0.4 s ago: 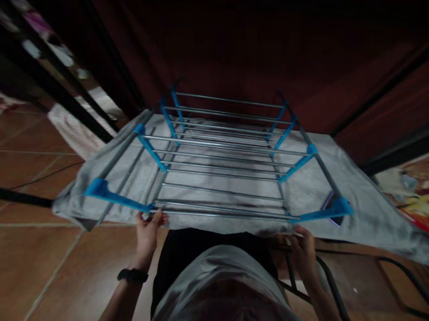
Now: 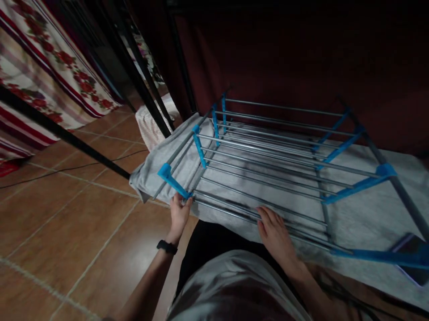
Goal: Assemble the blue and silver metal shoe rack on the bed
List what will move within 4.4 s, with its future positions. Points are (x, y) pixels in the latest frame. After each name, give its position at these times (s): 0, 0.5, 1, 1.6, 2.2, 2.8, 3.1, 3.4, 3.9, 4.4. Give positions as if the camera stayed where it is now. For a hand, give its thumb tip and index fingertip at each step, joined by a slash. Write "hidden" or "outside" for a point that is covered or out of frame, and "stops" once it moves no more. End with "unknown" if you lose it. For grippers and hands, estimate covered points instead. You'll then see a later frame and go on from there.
left hand: (191, 199)/(186, 197) (190, 194)/(186, 188) (189, 194)/(187, 188) (187, 194)/(187, 189) (187, 194)/(187, 189) (187, 196)/(187, 190) (187, 197)/(188, 189) (187, 199)/(188, 191) stops
right hand: (260, 222)/(255, 210) (233, 205)/(229, 204) (226, 209)/(223, 206) (201, 198)/(197, 194) (191, 195)/(192, 195) (190, 198)/(188, 199) stops

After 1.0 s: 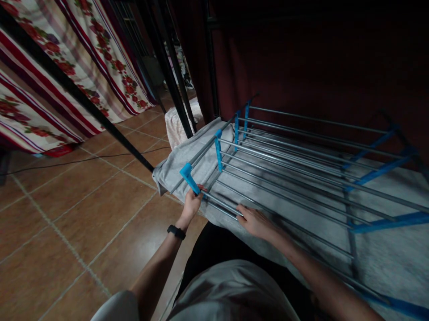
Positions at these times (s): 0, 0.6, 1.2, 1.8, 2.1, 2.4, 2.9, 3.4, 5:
blue and silver metal shoe rack: (276, 174) (275, 173) (274, 171) (275, 172) (275, 172) (275, 172) (275, 173) (275, 173) (285, 174)
right hand: (239, 216)/(235, 211) (215, 200)/(211, 196) (206, 195)/(206, 196) (204, 199)/(202, 199) (204, 201)/(202, 201) (204, 200)/(201, 201) (205, 200)/(201, 200) (204, 202)/(202, 202) (372, 306)/(369, 293)

